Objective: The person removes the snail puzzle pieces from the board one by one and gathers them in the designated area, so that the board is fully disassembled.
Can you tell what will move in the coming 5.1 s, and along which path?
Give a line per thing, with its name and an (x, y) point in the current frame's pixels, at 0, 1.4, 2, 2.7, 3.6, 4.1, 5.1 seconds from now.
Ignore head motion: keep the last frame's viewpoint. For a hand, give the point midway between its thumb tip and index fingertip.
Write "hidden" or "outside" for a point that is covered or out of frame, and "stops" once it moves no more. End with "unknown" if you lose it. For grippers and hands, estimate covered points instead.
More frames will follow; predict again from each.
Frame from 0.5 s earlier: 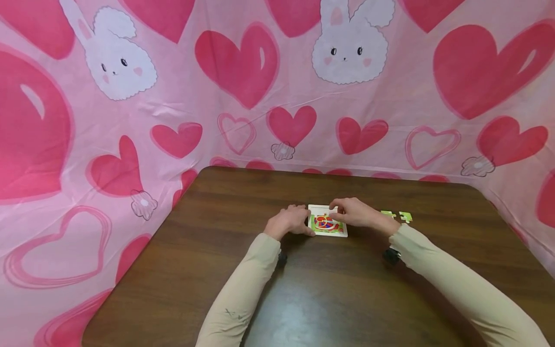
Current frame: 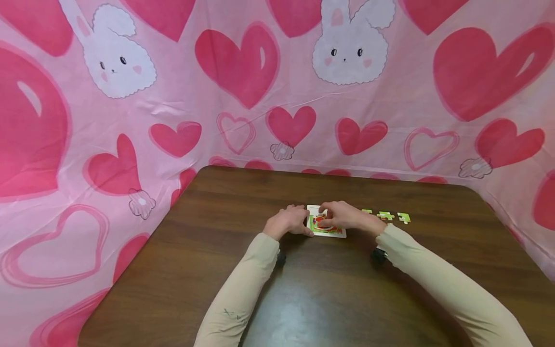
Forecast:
green puzzle piece with red snail face: (316, 221) (317, 220) (317, 220) (318, 217) (326, 212) (342, 209) (367, 220)
right hand: (320, 220) (318, 223) (318, 221) (319, 220) (328, 213) (346, 214) (371, 221)

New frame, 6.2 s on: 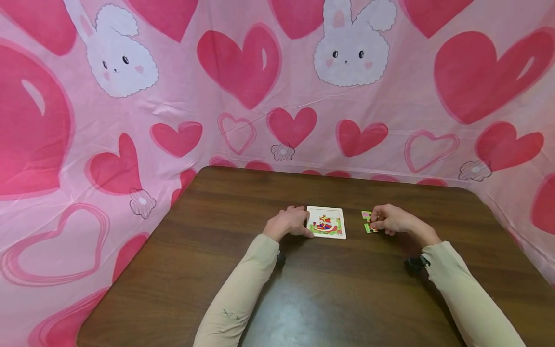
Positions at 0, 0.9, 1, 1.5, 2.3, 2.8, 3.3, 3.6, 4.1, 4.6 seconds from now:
yellow and red center puzzle piece: (326, 222) (326, 222) (326, 222) (326, 222) (326, 222) (326, 222) (326, 221) (325, 218) (327, 215) (342, 212)
right hand: (375, 226) (357, 219) (354, 219) (340, 221) (328, 224) (328, 224) (329, 222) (327, 218) (329, 214) (347, 211)

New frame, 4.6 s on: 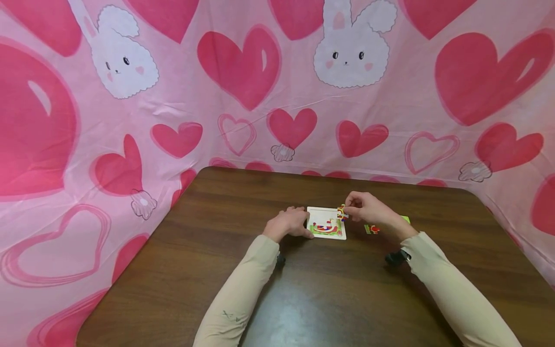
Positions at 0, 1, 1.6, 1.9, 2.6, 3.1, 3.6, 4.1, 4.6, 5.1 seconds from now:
yellow and red center puzzle piece: (342, 213) (377, 219) (392, 230) stops
right hand: (347, 211) (383, 217) (395, 225) (394, 228) (394, 229) (380, 223) (364, 221) (348, 221) (339, 226) (338, 226)

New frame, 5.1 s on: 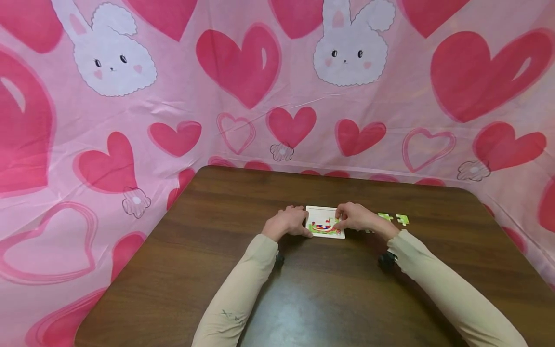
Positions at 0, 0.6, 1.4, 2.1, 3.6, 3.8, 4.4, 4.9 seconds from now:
green and white edge puzzle piece: (334, 221) (333, 220) (335, 221) (346, 219) (403, 229) (406, 230) stops
right hand: (337, 225) (337, 223) (336, 227) (349, 222) (406, 230) (409, 232) (412, 232) (392, 221)

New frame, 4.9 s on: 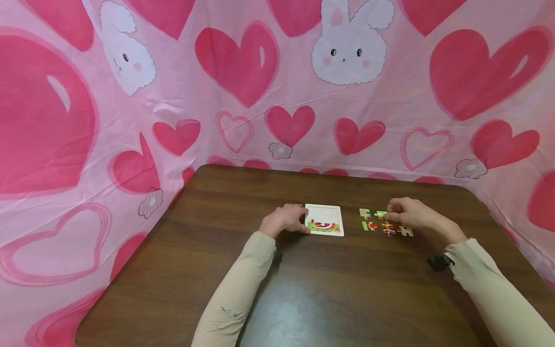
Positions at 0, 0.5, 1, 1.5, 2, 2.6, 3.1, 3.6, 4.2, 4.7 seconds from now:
green corner puzzle piece: (313, 227) (313, 227) (313, 227) (313, 227) (314, 226) (314, 227) (314, 225) (315, 223) (334, 223) (354, 226)
right hand: (390, 219) (361, 217) (337, 220) (322, 225) (319, 228) (318, 228) (318, 226) (318, 221) (339, 222) (359, 226)

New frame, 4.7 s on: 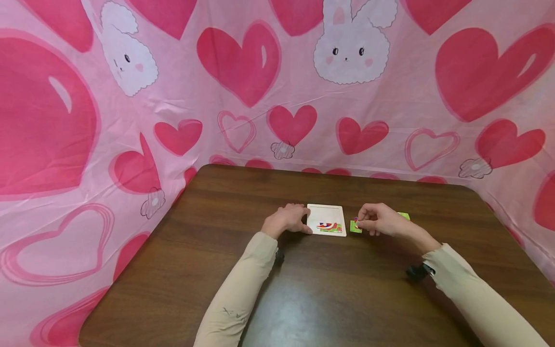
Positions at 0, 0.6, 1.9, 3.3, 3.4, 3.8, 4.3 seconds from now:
green corner puzzle piece: (356, 227) (372, 236) (375, 240) stops
right hand: (361, 227) (376, 236) (360, 227) (330, 230) stops

